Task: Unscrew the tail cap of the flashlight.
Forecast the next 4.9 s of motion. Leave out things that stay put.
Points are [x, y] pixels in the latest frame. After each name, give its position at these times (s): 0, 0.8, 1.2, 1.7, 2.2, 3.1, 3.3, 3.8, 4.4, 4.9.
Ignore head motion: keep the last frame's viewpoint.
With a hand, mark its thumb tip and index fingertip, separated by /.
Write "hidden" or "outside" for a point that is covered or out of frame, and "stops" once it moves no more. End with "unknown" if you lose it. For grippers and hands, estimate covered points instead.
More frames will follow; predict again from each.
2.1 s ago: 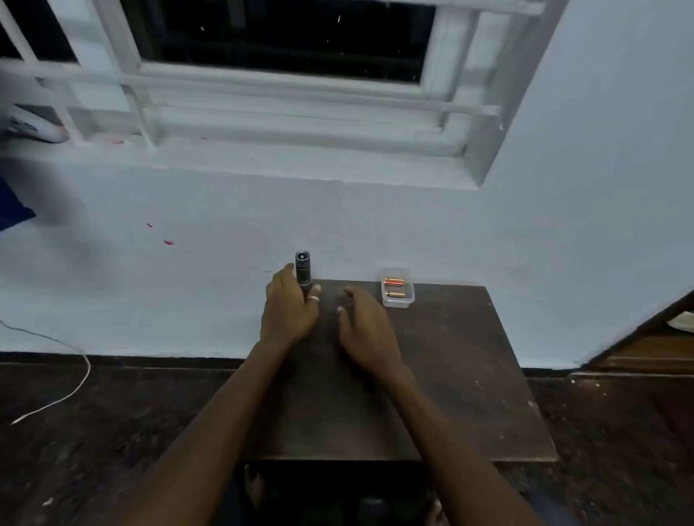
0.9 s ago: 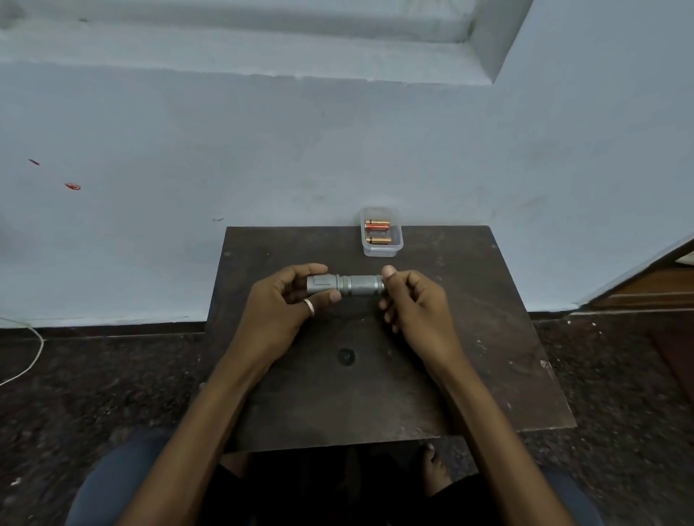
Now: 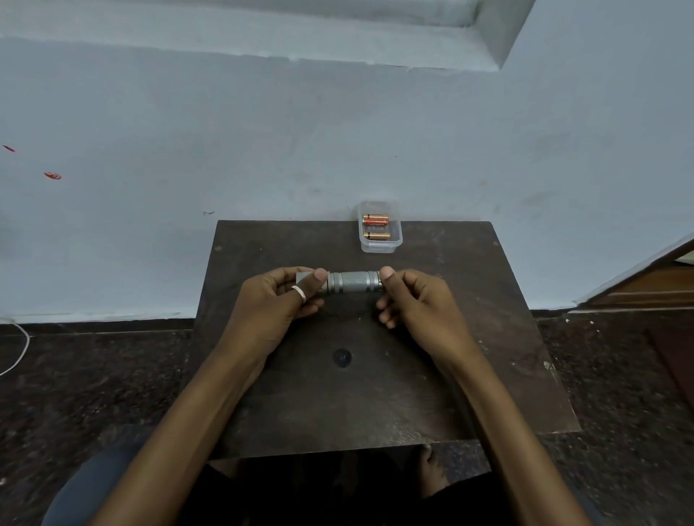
grey metal flashlight body: [338, 282] [342, 281] [337, 278] [339, 278] [340, 272] [334, 269] [336, 272] [335, 268] [324, 267] [318, 262]
round metal tail cap: [383, 281] [386, 280] [380, 276] [381, 276] [384, 269] [381, 269] [381, 276] [380, 274] [372, 270] [385, 284]
left hand: [319, 272]/[320, 273] [326, 270]/[327, 272] [321, 267]/[324, 269] [324, 266]/[326, 269] [322, 261]/[327, 264] [314, 251]/[322, 260] [315, 250]/[322, 262] [312, 247]/[317, 253] [301, 249]/[307, 253] [295, 246]/[301, 252]
right hand: [385, 270]/[377, 293] [387, 264]/[378, 280] [383, 268]/[377, 268] [384, 259]/[377, 279] [387, 254]/[375, 264] [379, 273]/[374, 253] [385, 254]/[377, 276] [382, 256]/[373, 273] [370, 275]/[368, 263] [380, 293]/[379, 267]

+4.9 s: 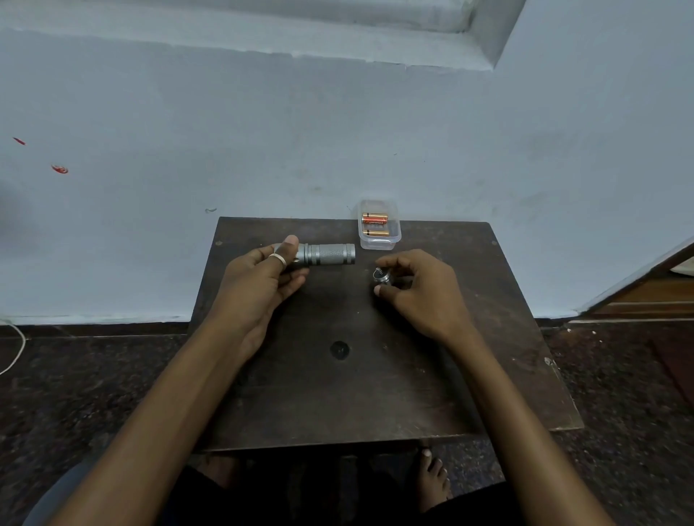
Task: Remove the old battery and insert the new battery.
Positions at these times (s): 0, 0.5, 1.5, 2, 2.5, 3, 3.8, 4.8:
grey metal flashlight body: [316, 254] [324, 241] [342, 256] [307, 244] [299, 247] stops
black battery holder: hidden [373, 245] [385, 236] [392, 232] [392, 237] [376, 245] [364, 254] [360, 267]
silver and orange battery: hidden hidden hidden hidden hidden hidden [365, 254] [362, 269]
left hand: [293, 238]/[299, 245] [301, 228]/[300, 224] [340, 277]/[330, 247] [317, 267]/[299, 248] [333, 255]/[284, 215] [374, 253]/[373, 221] [357, 251]/[373, 247] [360, 263]/[366, 258]
right hand: [377, 287]/[377, 262] [389, 241]/[377, 251] [384, 242]/[385, 222] [406, 232]/[409, 215] [405, 235]/[407, 220] [390, 242]/[388, 224] [364, 273]/[375, 236] [360, 284]/[369, 244]

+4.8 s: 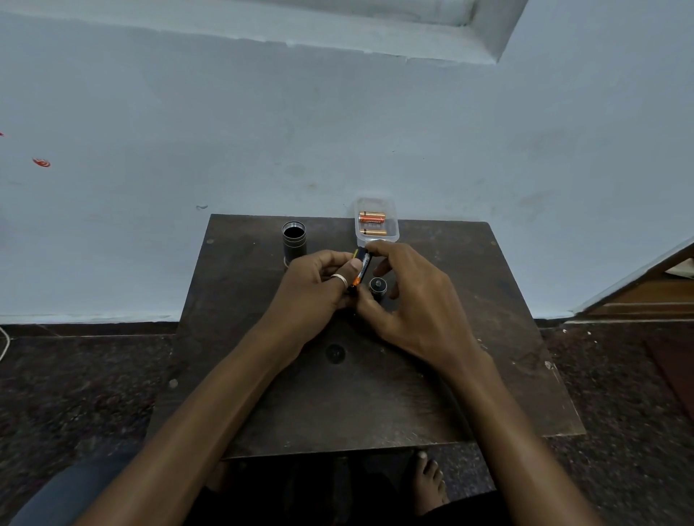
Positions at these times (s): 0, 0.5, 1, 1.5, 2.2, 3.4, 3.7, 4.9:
silver and orange battery: [361, 269] [366, 271] [371, 266] [411, 271] hidden [385, 285] stops
black battery: hidden hidden hidden [365, 265] [362, 266] [367, 272] [362, 275] [391, 285]
left hand: [359, 262]/[364, 258] [361, 264]/[368, 263] [354, 263]/[366, 266] [355, 262]/[364, 264] [350, 260]/[369, 256] [364, 262]/[379, 266] [354, 265]/[369, 267] [353, 255]/[364, 257]
right hand: [359, 285]/[368, 243] [366, 286]/[367, 254] [372, 263]/[367, 245] [400, 273]/[417, 253] [377, 263]/[384, 246] [370, 286]/[373, 254] [364, 285]/[358, 255] [407, 262]/[401, 270]

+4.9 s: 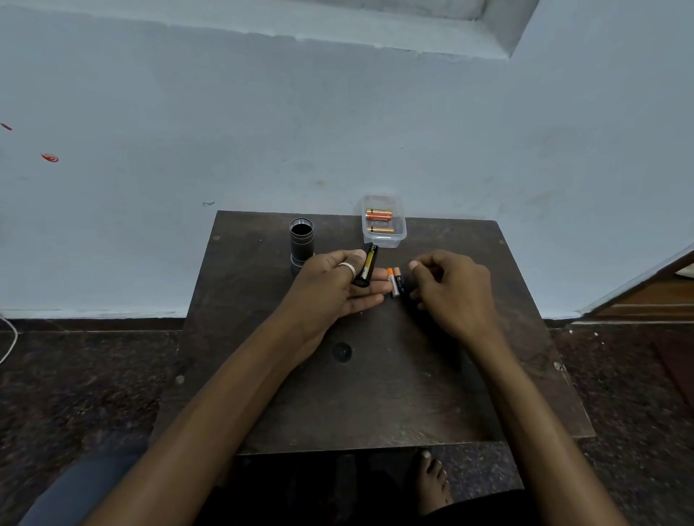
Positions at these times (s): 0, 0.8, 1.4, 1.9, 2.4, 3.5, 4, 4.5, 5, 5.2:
black battery holder: [367, 265] [376, 261] [377, 261] [371, 261] [366, 260] [370, 258] [369, 257] [369, 254] [366, 249] [362, 249]
yellow and silver battery: [369, 262] [381, 259] [384, 262] [411, 243] [409, 280] stops
gold battery: [381, 229] [381, 229] [381, 229] [381, 229] [381, 229] [377, 207] [392, 243] [376, 254] [372, 249] [371, 249]
left hand: [361, 252]/[371, 255] [368, 255]/[390, 257] [369, 256]/[390, 258] [362, 253]/[382, 259] [357, 253]/[371, 255] [361, 251]/[378, 253] [360, 252]/[379, 252] [364, 253]/[388, 248] [375, 250]/[379, 244] [374, 250]/[381, 246]
right hand: [414, 260]/[408, 268] [370, 278]/[391, 237] [368, 283]/[394, 246] [418, 241]/[433, 227] [410, 269]/[426, 252] [383, 214]/[376, 208] [409, 232]/[412, 227] [375, 263]/[385, 239] [365, 279]/[375, 237] [369, 277]/[370, 240]

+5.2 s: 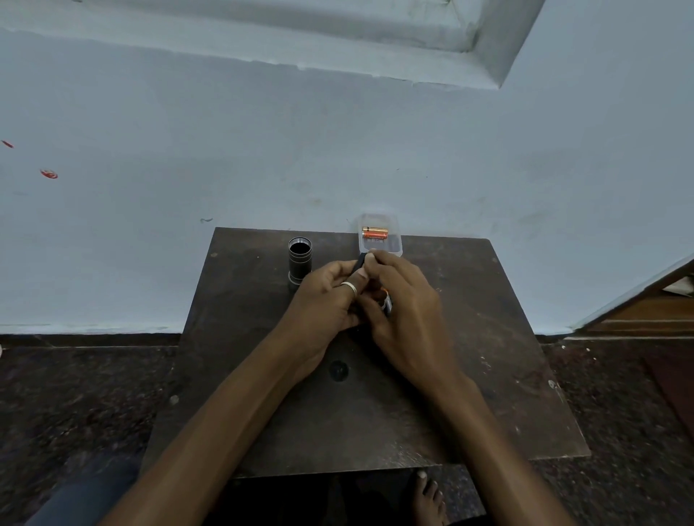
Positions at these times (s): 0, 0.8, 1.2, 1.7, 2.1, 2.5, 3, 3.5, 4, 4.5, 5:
black battery holder: [359, 267] [366, 269] [360, 268] [363, 271] [364, 270] [365, 268] [363, 269] [376, 271] [373, 267] [373, 275] [368, 273]
red battery: [375, 235] [375, 235] [375, 235] [381, 238] [386, 241] [391, 244] [366, 266] [378, 270] [374, 264] [372, 277] [368, 272]
left hand: [371, 269]/[377, 264] [357, 261]/[379, 270] [354, 260]/[373, 267] [356, 263]/[371, 269] [356, 263]/[372, 265] [358, 262]/[374, 265] [357, 265]/[378, 263] [382, 277]/[390, 274] [377, 270]/[387, 272] [364, 271]/[386, 274] [358, 271]/[378, 269]
right hand: [366, 295]/[367, 258] [358, 292]/[378, 239] [376, 262]/[383, 227] [371, 235]/[368, 234] [375, 230]/[374, 231] [393, 239]/[397, 229] [370, 283]/[368, 274] [375, 291]/[386, 239] [368, 295]/[380, 243] [368, 297]/[385, 234] [387, 231]/[378, 222]

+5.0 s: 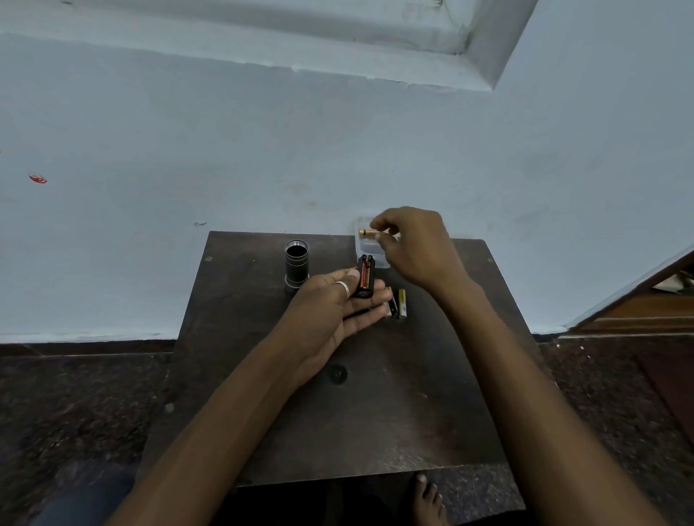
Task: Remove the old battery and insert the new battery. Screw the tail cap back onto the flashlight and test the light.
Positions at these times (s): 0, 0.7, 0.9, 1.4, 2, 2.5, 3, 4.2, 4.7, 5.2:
grey metal flashlight body: [297, 265] [297, 265] [297, 265] [297, 265] [297, 265] [297, 265] [297, 265] [296, 265] [331, 268] [340, 276]
black battery holder: [365, 277] [365, 276] [365, 275] [365, 278] [377, 278] [374, 281] [382, 268] [399, 264] [405, 262] [374, 264]
red battery: [365, 275] [365, 275] [365, 274] hidden hidden hidden hidden [396, 259] [385, 260] [374, 261]
gold battery: [371, 232] [369, 228] [384, 223] [383, 276] [380, 274] [375, 275] [389, 269] hidden hidden hidden
left hand: [355, 275]/[375, 273] [357, 274]/[375, 274] [358, 273]/[376, 273] [362, 274]/[381, 271] [369, 274]/[389, 277] [376, 282]/[387, 288] [385, 284]/[391, 251] [309, 272]/[290, 274] [336, 281]/[332, 250] [346, 289]/[343, 257]
right hand: [384, 234]/[374, 225] [375, 225]/[369, 226] [385, 217]/[384, 203] [381, 280]/[383, 269] [376, 291]/[391, 242] [369, 306]/[388, 245] [383, 284]/[388, 258] [408, 256]/[404, 254] [414, 258]/[409, 256] [385, 263]/[392, 257]

